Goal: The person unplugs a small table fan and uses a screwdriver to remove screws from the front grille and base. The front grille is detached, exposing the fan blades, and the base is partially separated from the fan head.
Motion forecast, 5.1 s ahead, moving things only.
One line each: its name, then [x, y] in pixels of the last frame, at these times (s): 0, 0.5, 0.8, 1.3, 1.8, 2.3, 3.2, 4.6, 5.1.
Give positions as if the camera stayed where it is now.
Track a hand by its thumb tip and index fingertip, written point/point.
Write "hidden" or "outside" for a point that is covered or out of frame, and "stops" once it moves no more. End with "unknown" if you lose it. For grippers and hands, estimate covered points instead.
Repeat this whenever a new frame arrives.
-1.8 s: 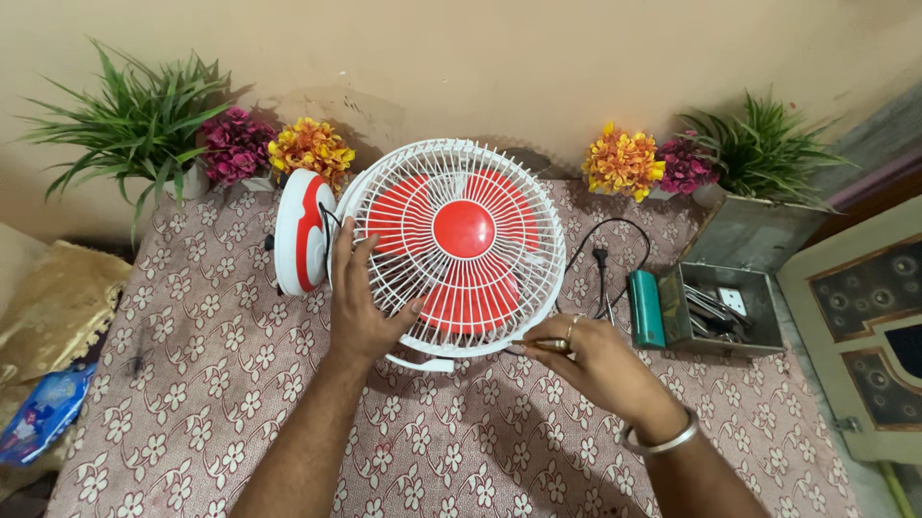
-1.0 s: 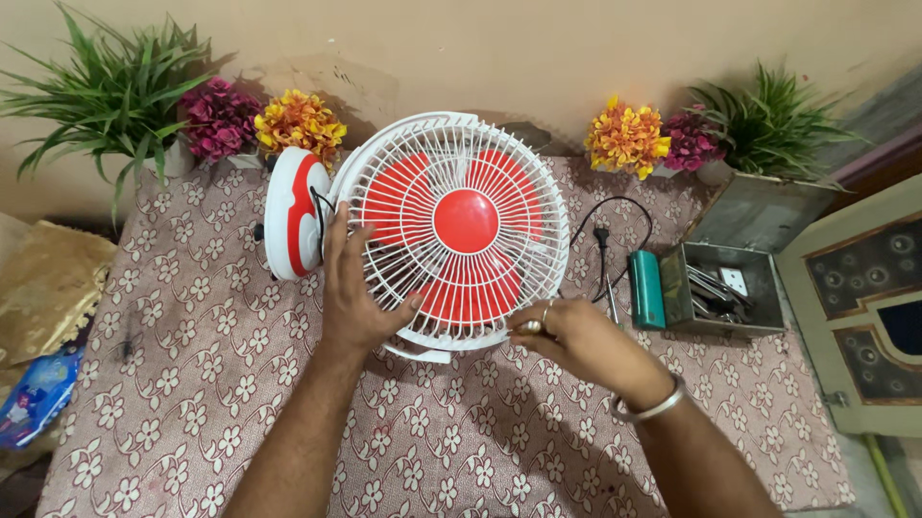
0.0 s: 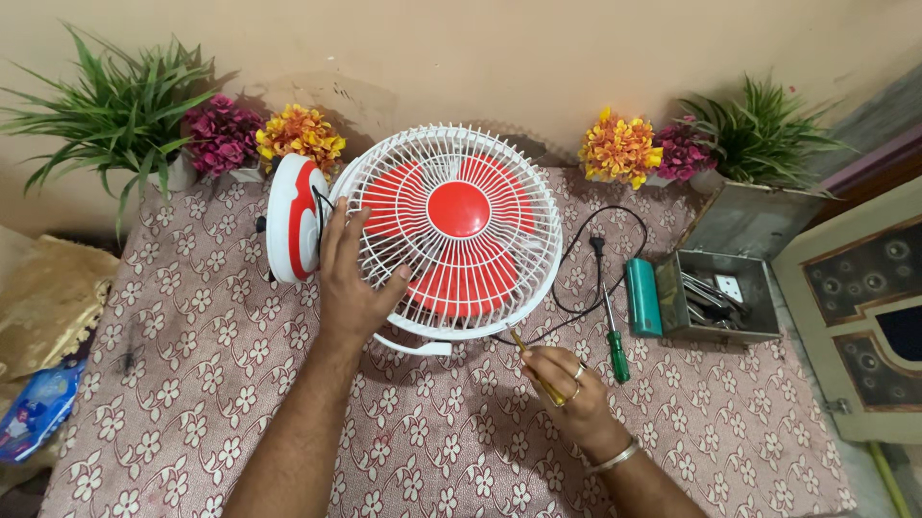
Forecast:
yellow-handled screwdriver: [537, 370] [541, 351] [539, 337] [534, 321] [518, 325] [511, 329] [553, 316] [542, 291] [544, 301]
left hand: [407, 264]/[364, 207] [406, 264]/[361, 209] [406, 264]/[359, 207] [399, 265]/[355, 204] [397, 260]/[353, 203] [397, 269]/[355, 212] [497, 331]/[497, 244] [504, 320]/[492, 255] [505, 320]/[491, 256]
right hand: [519, 368]/[527, 357] [526, 353]/[527, 341] [519, 343]/[519, 324] [521, 331]/[546, 296] [496, 333]/[527, 317] [492, 332]/[517, 294] [535, 322]/[577, 295] [536, 306]/[544, 256] [541, 306]/[547, 275]

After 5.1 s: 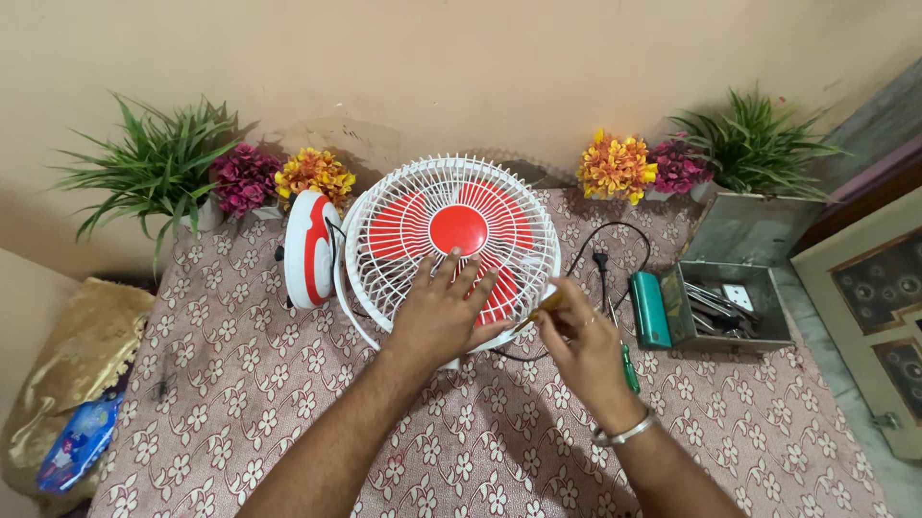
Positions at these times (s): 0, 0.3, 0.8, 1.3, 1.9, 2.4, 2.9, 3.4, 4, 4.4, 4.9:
yellow-handled screwdriver: [543, 308] [539, 341] [541, 342] [547, 330] [550, 322] [534, 301] [538, 312] [532, 313] [545, 341] [552, 345] [550, 352]
left hand: [508, 328]/[491, 269] [509, 327]/[491, 268] [506, 323]/[489, 267] [488, 355]/[494, 258] [502, 333]/[501, 261] [509, 325]/[501, 262] stops
right hand: [541, 313]/[544, 283] [533, 348]/[546, 334] [537, 353]/[550, 343] [537, 340]/[559, 315] [543, 334]/[575, 298] [522, 322]/[544, 270] [526, 327]/[546, 287] [526, 328]/[540, 287] [531, 345]/[558, 328] [538, 349]/[564, 340] [536, 357]/[568, 358]

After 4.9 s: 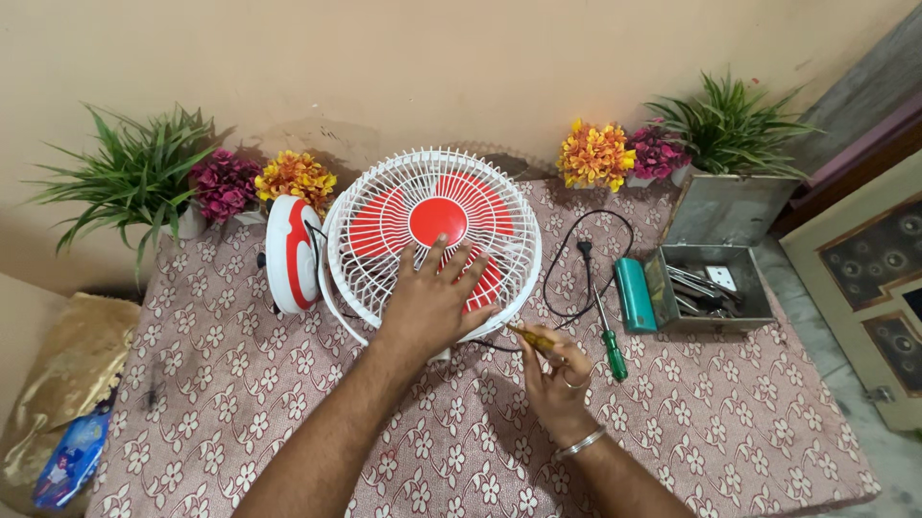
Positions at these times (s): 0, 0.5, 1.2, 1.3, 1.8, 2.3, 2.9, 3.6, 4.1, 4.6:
yellow-handled screwdriver: [536, 338] [533, 350] [528, 301] [519, 310] [545, 338] [547, 333] [551, 364] [565, 283] [532, 268] [571, 293]
left hand: [495, 311]/[483, 254] [488, 338]/[482, 252] [488, 342]/[483, 253] [486, 340]/[483, 253] [487, 343]/[482, 251] [488, 340]/[481, 250] [492, 312]/[479, 251] stops
right hand: [524, 344]/[554, 343] [521, 352]/[548, 360] [513, 314]/[535, 271] [508, 319]/[517, 301] [533, 340]/[563, 338] [535, 337]/[565, 331] [532, 363]/[565, 361] [555, 291]/[584, 256] [525, 285]/[526, 247] [554, 295]/[579, 284]

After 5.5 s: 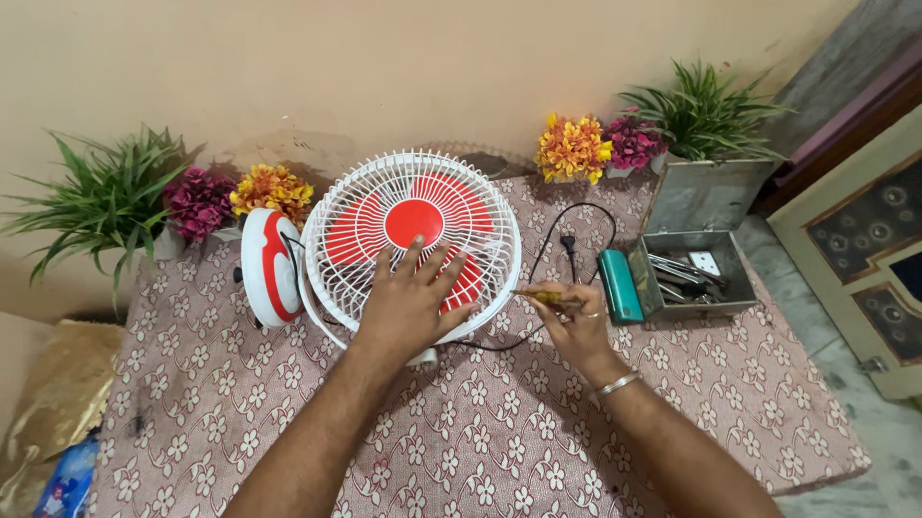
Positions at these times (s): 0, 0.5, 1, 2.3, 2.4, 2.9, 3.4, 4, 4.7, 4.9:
white and red table fan: [402, 245] [404, 245] [405, 245] [406, 283] stops
yellow-handled screwdriver: [546, 296] [549, 308] [565, 255] [539, 328] [539, 325] [566, 302] [533, 289] [490, 286] [529, 280] [539, 285]
left hand: [473, 309]/[461, 254] [475, 310]/[462, 254] [477, 309]/[463, 254] [414, 370]/[404, 293] [412, 362]/[403, 290] [481, 364]/[454, 264] [486, 361]/[464, 259] [481, 356]/[463, 261] stops
right hand: [536, 307]/[540, 298] [536, 302]/[551, 303] [551, 251]/[563, 233] [518, 328]/[514, 344] [518, 323]/[515, 342] [556, 304]/[549, 285] [537, 296]/[532, 272] [489, 304]/[489, 281] [528, 285]/[522, 265] [541, 291]/[534, 270]

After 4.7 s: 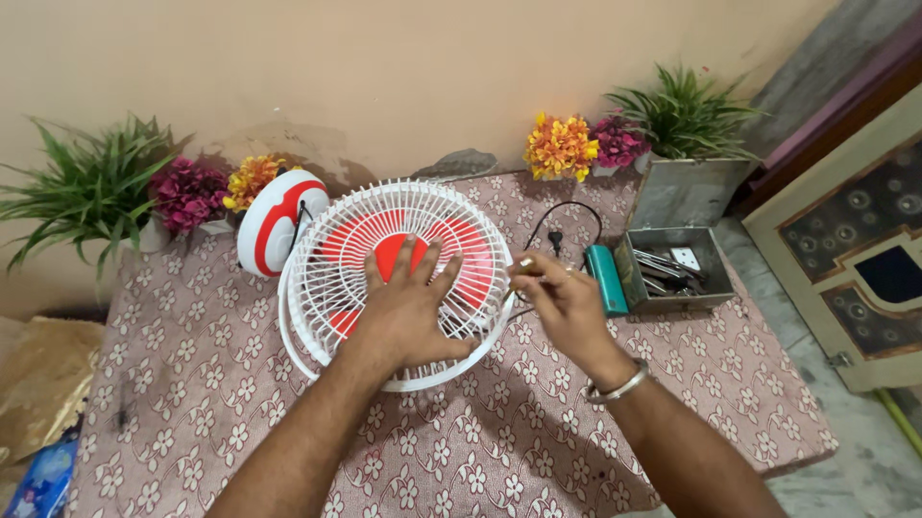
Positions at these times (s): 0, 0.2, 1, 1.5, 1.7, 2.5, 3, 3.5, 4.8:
yellow-handled screwdriver: [520, 273] [529, 279] [532, 281] [528, 279] [520, 277] [556, 304] [555, 291] [538, 282] [554, 304]
right hand: [519, 279]/[513, 260] [531, 285]/[524, 265] [532, 287]/[523, 269] [528, 288]/[518, 269] [522, 288]/[514, 264] [565, 306]/[563, 296] [565, 298]/[554, 276] [535, 296]/[526, 269] [560, 311]/[555, 297]

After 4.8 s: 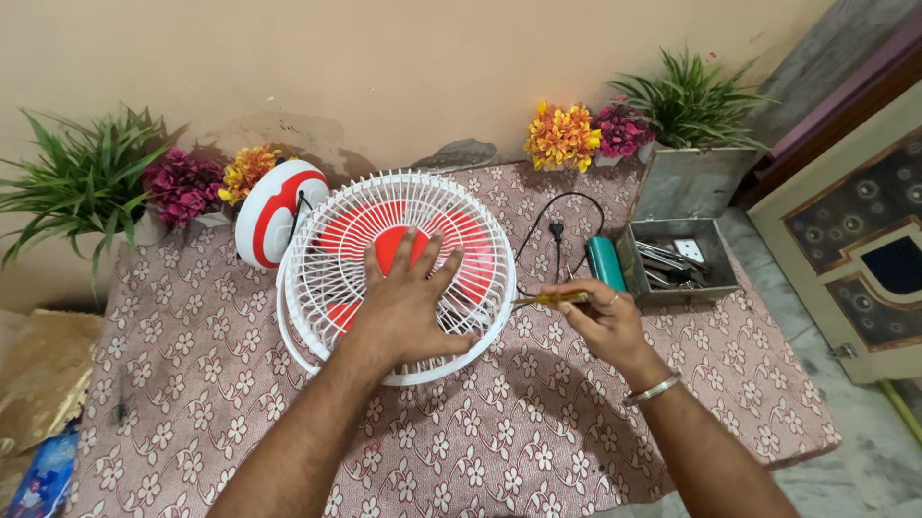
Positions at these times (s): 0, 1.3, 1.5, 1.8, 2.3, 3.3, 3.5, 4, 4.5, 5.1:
white and red table fan: [392, 272] [393, 273] [392, 272] [394, 272] [395, 270] [397, 271] [398, 270] [400, 270] [405, 271] [416, 273]
yellow-handled screwdriver: [555, 298] [516, 278] [527, 284] [552, 304] [539, 318] [522, 311] [523, 289] [532, 268] [540, 247] [555, 305]
left hand: [468, 345]/[454, 252] [467, 346]/[452, 250] [466, 347]/[452, 251] [467, 345]/[453, 250] [469, 345]/[452, 248] [468, 346]/[451, 251] [468, 345]/[454, 252] [469, 345]/[460, 253] [440, 357]/[460, 265] [381, 347]/[456, 295]
right hand: [561, 305]/[556, 291] [519, 293]/[505, 284] [528, 307]/[516, 295] [566, 323]/[547, 306] [548, 339]/[539, 310] [523, 317]/[518, 308] [529, 296]/[528, 289] [533, 266]/[529, 269] [520, 243]/[522, 255] [523, 309]/[537, 315]

